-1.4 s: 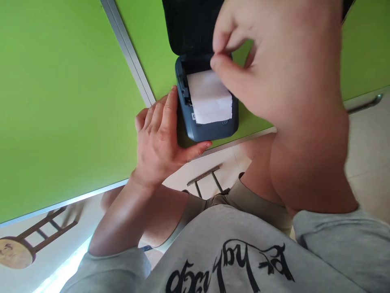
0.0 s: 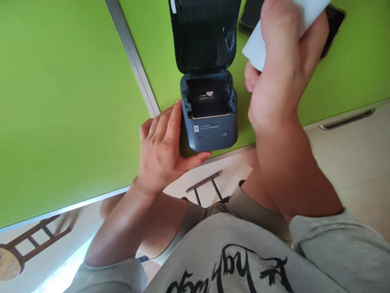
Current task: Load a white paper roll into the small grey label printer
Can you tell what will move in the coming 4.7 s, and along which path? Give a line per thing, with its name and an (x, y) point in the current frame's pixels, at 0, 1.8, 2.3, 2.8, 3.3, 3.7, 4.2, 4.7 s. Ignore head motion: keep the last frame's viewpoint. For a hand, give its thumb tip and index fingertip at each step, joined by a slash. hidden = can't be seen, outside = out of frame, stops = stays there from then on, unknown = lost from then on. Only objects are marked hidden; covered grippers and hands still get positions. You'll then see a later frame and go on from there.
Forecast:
small grey label printer with black lid: (208, 102) (207, 106) (206, 110) (207, 105) (208, 104) (210, 109) stops
thick white paper roll with narrow core: hidden (223, 81) (209, 94) (207, 108) (213, 108) hidden hidden hidden
thin white paper roll with wide black core: (283, 28) hidden (249, 58) stops
left hand: (213, 156)/(187, 100) (215, 155)/(184, 103) (214, 156)/(185, 104) (212, 155)/(201, 121) (212, 153)/(202, 125) (212, 153)/(199, 112) (212, 154)/(198, 111) (214, 156)/(184, 100)
right hand: (270, 7)/(252, 9) (217, 103)/(196, 79) (216, 97)/(207, 103) (210, 122)/(217, 133) (187, 96)/(199, 80) (246, 59)/(271, 95) (222, 103)/(264, 113) (222, 103)/(258, 121)

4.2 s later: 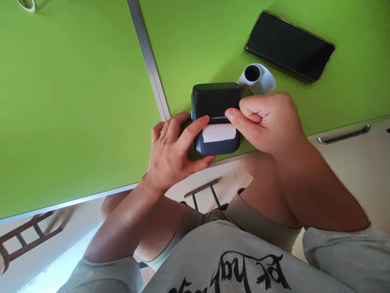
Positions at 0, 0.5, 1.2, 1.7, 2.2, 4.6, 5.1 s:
thick white paper roll with narrow core: hidden hidden hidden hidden hidden (305, 45) (285, 67)
left hand: (215, 157)/(206, 118) (218, 159)/(195, 107) unknown
right hand: (228, 112)/(265, 123) (229, 112)/(259, 129) (235, 115)/(252, 133) (232, 122)/(254, 131) (240, 110)/(253, 108) (285, 58)/(300, 36) (264, 88)/(268, 52)

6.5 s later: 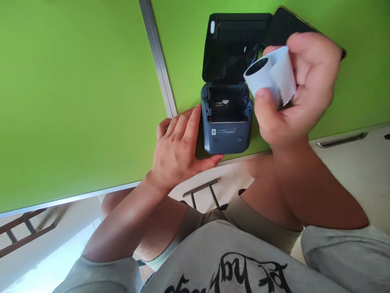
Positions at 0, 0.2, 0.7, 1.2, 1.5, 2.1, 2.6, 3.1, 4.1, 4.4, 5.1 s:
thin white paper roll with wide black core: (268, 75) (262, 87) (260, 80) (261, 77) (261, 76) (235, 92) (227, 104) (228, 114) hidden hidden hidden
left hand: (226, 156)/(201, 107) (226, 156)/(202, 107) (226, 157)/(204, 107) (227, 158)/(203, 106) (227, 157)/(203, 106) (227, 157)/(203, 106) (227, 157)/(204, 106) (224, 157)/(218, 120) (224, 159)/(217, 119) (225, 158)/(215, 114) (230, 163)/(208, 102)
right hand: (260, 107)/(286, 45) (253, 95)/(268, 72) (247, 94)/(260, 76) (249, 94)/(260, 63) (260, 99)/(261, 75) (243, 101)/(240, 93) (229, 104)/(234, 104) (254, 113)/(241, 118) (240, 108)/(241, 80) (224, 123)/(224, 90) (239, 103)/(228, 93)

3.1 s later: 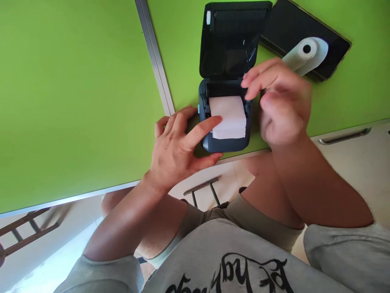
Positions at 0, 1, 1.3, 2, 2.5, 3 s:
left hand: (223, 155)/(217, 117) (223, 156)/(215, 115) (224, 156)/(214, 110) (229, 161)/(206, 99) stops
right hand: (254, 109)/(240, 114) (239, 104)/(240, 74) (223, 120)/(222, 85) (237, 98)/(226, 88) stops

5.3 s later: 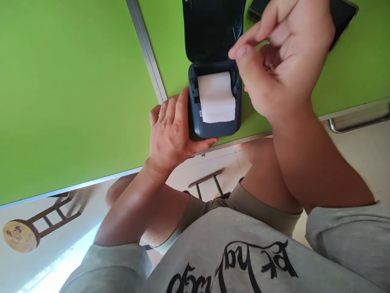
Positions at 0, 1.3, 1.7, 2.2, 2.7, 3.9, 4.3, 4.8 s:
thick white paper roll with narrow core: (286, 29) (286, 29) (286, 29) (286, 29) (287, 31) (212, 63) (209, 75) (209, 85)
thin white paper roll with wide black core: (215, 90) (288, 79) (276, 68) (256, 65) stops
left hand: (223, 140)/(192, 89) (219, 137)/(188, 87) (219, 135)/(188, 87) (219, 137)/(190, 86) (217, 135)/(183, 89) (217, 135)/(187, 89) (215, 134)/(187, 87) (211, 134)/(206, 105)

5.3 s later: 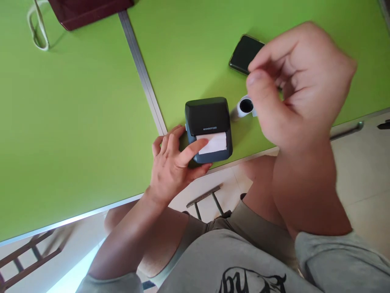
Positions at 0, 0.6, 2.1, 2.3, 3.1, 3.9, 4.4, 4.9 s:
thick white paper roll with narrow core: hidden hidden hidden hidden (210, 123) (208, 126) (212, 117) (286, 92)
left hand: (210, 161)/(205, 138) (210, 161)/(202, 130) (214, 164)/(194, 126) (210, 163)/(193, 126) (215, 164)/(188, 123) (214, 164)/(188, 123) (216, 164)/(190, 125) (215, 163)/(188, 122)
right hand: (250, 76)/(240, 83) (218, 123)/(240, 131) (219, 129)/(214, 108) (219, 129)/(215, 105) (218, 108)/(208, 109) (209, 121)/(211, 121) (227, 121)/(202, 100) (240, 115)/(234, 107)

